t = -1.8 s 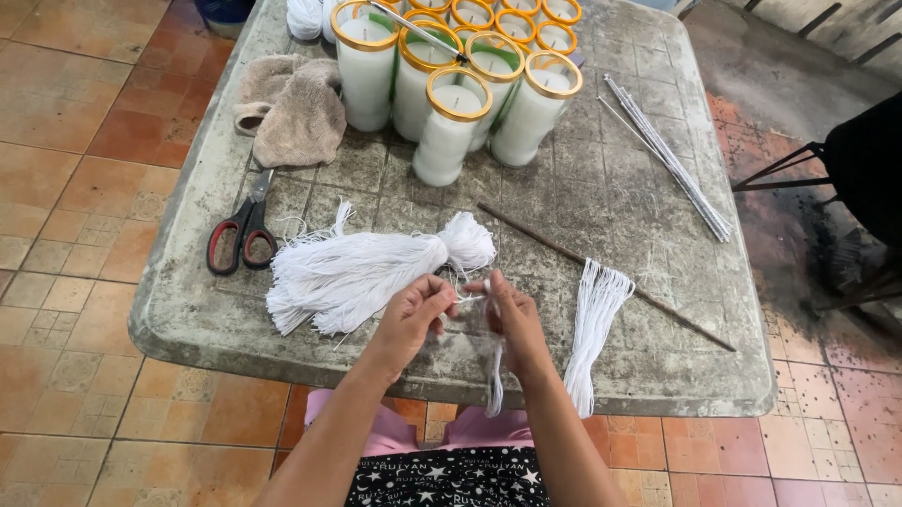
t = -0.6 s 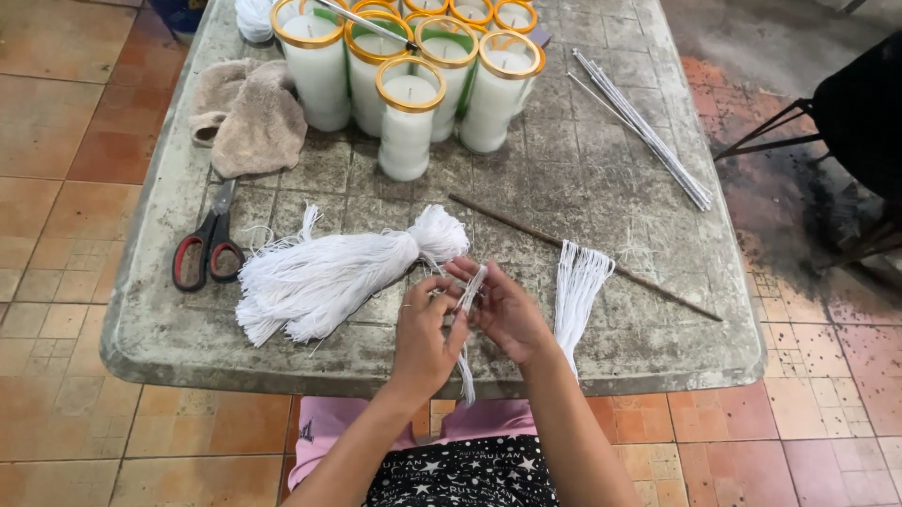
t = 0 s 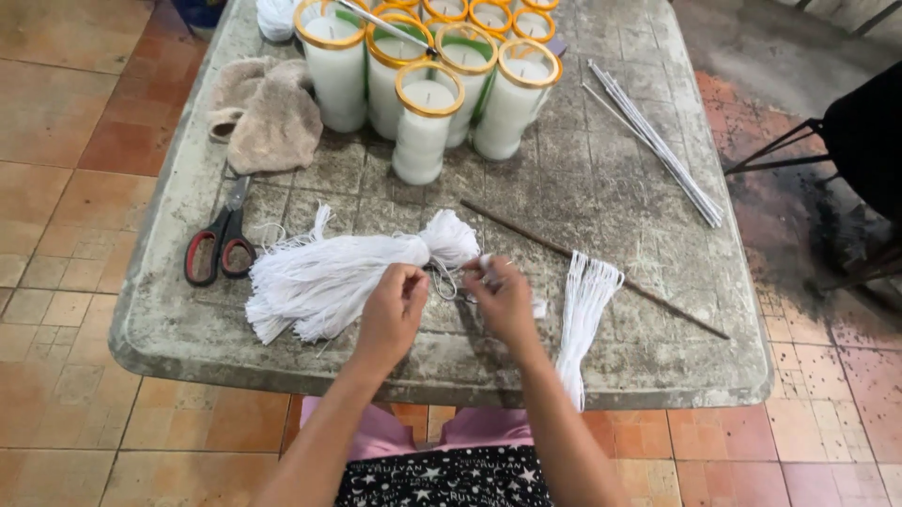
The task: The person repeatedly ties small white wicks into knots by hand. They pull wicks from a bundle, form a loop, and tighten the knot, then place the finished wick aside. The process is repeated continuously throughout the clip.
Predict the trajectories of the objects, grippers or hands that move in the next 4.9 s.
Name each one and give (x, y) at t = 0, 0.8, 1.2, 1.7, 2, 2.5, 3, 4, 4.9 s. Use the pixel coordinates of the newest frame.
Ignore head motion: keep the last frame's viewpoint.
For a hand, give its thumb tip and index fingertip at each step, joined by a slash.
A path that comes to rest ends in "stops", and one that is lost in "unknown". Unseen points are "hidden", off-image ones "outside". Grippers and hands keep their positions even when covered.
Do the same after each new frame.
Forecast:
small bunch of knotted white wicks: (514, 289) (491, 297) (514, 438) (568, 328) (540, 354) (525, 322) (524, 323) (467, 292) (458, 285)
single white wick: hidden (436, 287) (461, 405) (503, 287) (465, 312) (469, 297) (470, 298) (447, 292) (434, 298)
left hand: (427, 282)/(426, 286) (413, 267)/(424, 263) (418, 260)/(426, 253) (419, 310)/(432, 305) (394, 317)/(394, 311) (415, 323)/(406, 323) (392, 319)/(385, 322) (457, 306)/(472, 271) (432, 306)/(432, 302)
right hand: (459, 282)/(464, 274) (449, 322)/(458, 323) (528, 430)/(526, 422) (581, 261)/(593, 265) (490, 306)/(500, 293) (430, 323)/(437, 314) (431, 323)/(439, 317) (445, 311)/(450, 306) (438, 298)/(440, 290)

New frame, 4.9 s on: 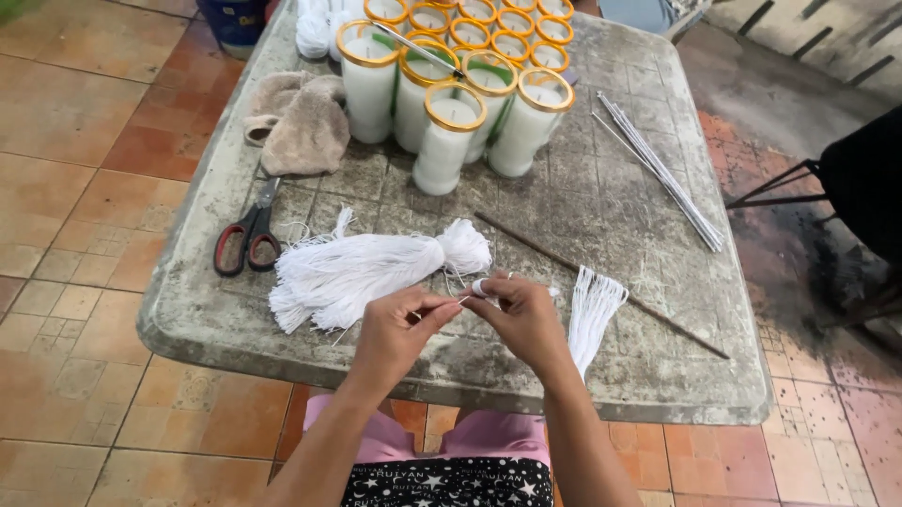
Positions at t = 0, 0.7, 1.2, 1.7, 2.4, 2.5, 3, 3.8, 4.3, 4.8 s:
small bunch of knotted white wicks: (482, 289) (480, 352) (483, 357) (478, 357) (482, 356) (482, 358) (482, 357) (479, 343) (489, 306) (552, 315)
single white wick: (459, 300) (429, 331) (474, 299) (470, 304) (454, 315) (455, 315) (456, 309) hidden hidden hidden
left hand: (458, 307)/(457, 303) (472, 304)/(473, 294) (478, 305)/(473, 306) (475, 310)/(471, 306) (444, 297)/(453, 307) (442, 297)/(451, 307) (440, 292)/(449, 303) (465, 300)/(463, 297) (471, 338)/(479, 359) (432, 288)/(435, 286)
right hand: (463, 300)/(465, 293) (472, 311)/(478, 303) (473, 301)/(479, 298) (476, 306)/(477, 312) (471, 305)/(473, 315) (474, 305)/(472, 317) (473, 315)/(472, 319) (478, 324)/(473, 335) (556, 269)/(498, 260) (478, 290)/(476, 296)

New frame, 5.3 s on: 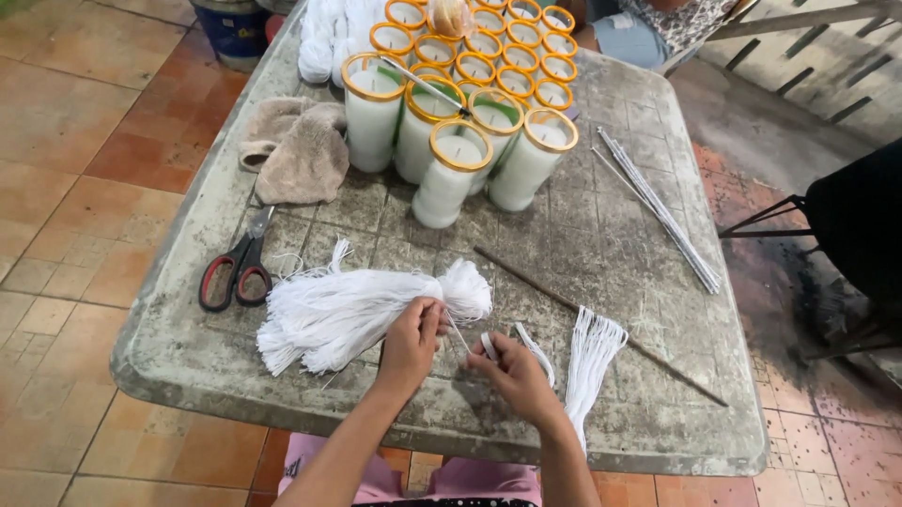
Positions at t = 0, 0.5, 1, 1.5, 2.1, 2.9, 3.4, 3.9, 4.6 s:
small bunch of knotted white wicks: (530, 346) (554, 461) (573, 403) (550, 394) (551, 388) (549, 385) (543, 388) (527, 414) (481, 344)
single white wick: (458, 334) (484, 452) (506, 349) (533, 350) (456, 362) (451, 367) (461, 359) (480, 347) (460, 355)
left hand: (435, 310)/(444, 311) (468, 312)/(511, 325) (405, 355)/(411, 348) (430, 380)/(433, 377) (433, 368)/(431, 362) (412, 406)/(402, 405) (420, 405)/(410, 402) (447, 378)/(464, 389) (440, 365)/(450, 363)
right hand: (461, 363)/(469, 367) (496, 392)/(510, 398) (592, 330)/(600, 327) (457, 378)/(462, 367) (459, 369)/(466, 365) (461, 355)/(467, 354) (445, 371)/(459, 367) (522, 320)/(527, 346) (453, 365)/(459, 356)

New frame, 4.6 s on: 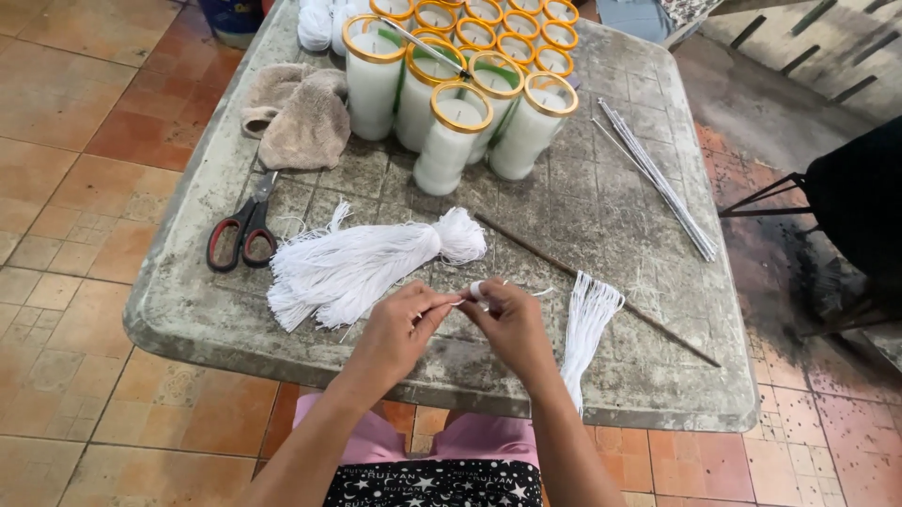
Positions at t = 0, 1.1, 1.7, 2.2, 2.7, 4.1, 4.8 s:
small bunch of knotted white wicks: (482, 292) (484, 349) (479, 353) (474, 350) (479, 352) (475, 307) (449, 325)
single white wick: (462, 300) (479, 309) (473, 306) (457, 309) (453, 310) hidden hidden
left hand: (444, 307)/(453, 307) (471, 331)/(460, 348) (468, 312)/(472, 313) (444, 296)/(452, 308) (443, 295)/(450, 307) (461, 326)/(467, 350) (475, 311)/(475, 304)
right hand: (455, 311)/(461, 303) (478, 301)/(484, 298) (469, 310)/(472, 314) (472, 306)/(468, 322) (469, 312)/(469, 316) (530, 269)/(486, 264) (492, 299)/(474, 315)

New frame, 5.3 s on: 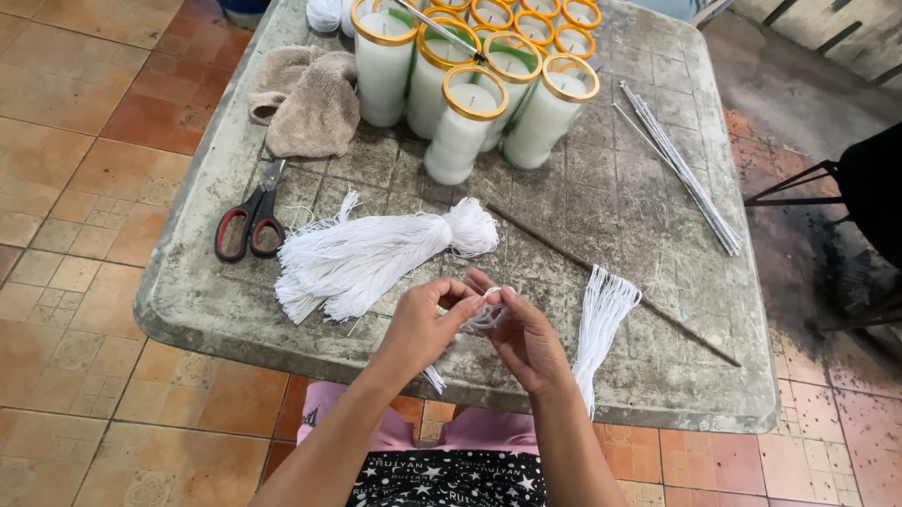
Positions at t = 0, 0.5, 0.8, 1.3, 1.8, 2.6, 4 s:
small bunch of knotted white wicks: (476, 321) (486, 311) (480, 322) (472, 329) (476, 304) (495, 341) (512, 339)
left hand: (484, 307)/(480, 312) (492, 318)/(482, 303) (480, 312)/(480, 303) (485, 312)/(486, 312) (456, 319)/(464, 314) (455, 273)/(459, 272) (468, 268)/(471, 266)
right hand: (505, 290)/(491, 308) (512, 287)/(499, 304) (512, 286)/(501, 307) (495, 296)/(489, 326) (536, 279)/(493, 263) (501, 269)/(505, 268) (519, 278)/(523, 276)

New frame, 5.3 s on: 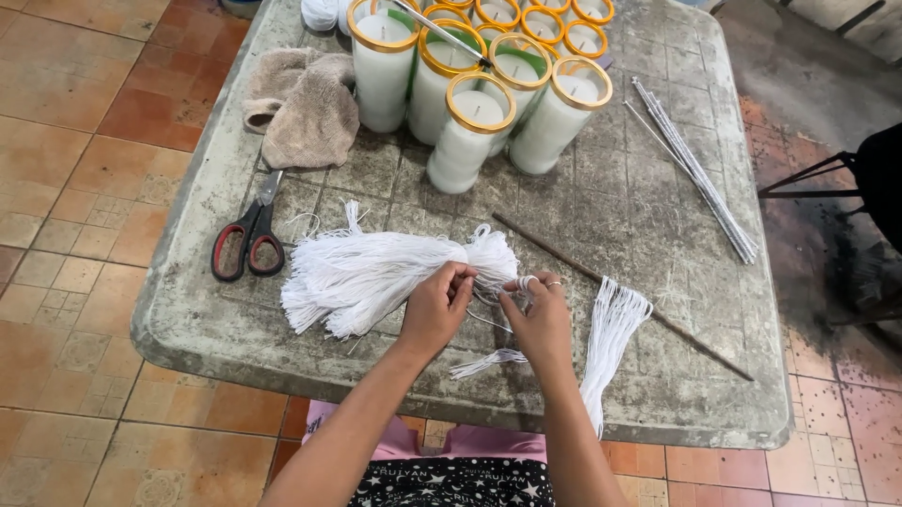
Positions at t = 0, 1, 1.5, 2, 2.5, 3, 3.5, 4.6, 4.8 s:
small bunch of knotted white wicks: (505, 356) (581, 497) (590, 376) (495, 319) (543, 366) (504, 375) (571, 407) (501, 386) (511, 383)
single white wick: (486, 318) (521, 462) (533, 319) (535, 316) (525, 317) (524, 329) (503, 329) (472, 346) (497, 337)
left hand: (469, 284)/(475, 279) (455, 266)/(466, 258) (449, 330)/(463, 320) (445, 311)/(455, 306) (463, 320)/(471, 333) (483, 337)/(485, 347) (444, 324)/(445, 330) (480, 342)/(488, 333) (476, 342)/(478, 341)
right hand: (502, 301)/(508, 294) outside (612, 299)/(617, 298) (473, 340)/(478, 347) (459, 355)/(461, 354) (479, 332)/(475, 341) (566, 301)/(576, 289) (508, 329)/(508, 319) (509, 317)/(518, 307)

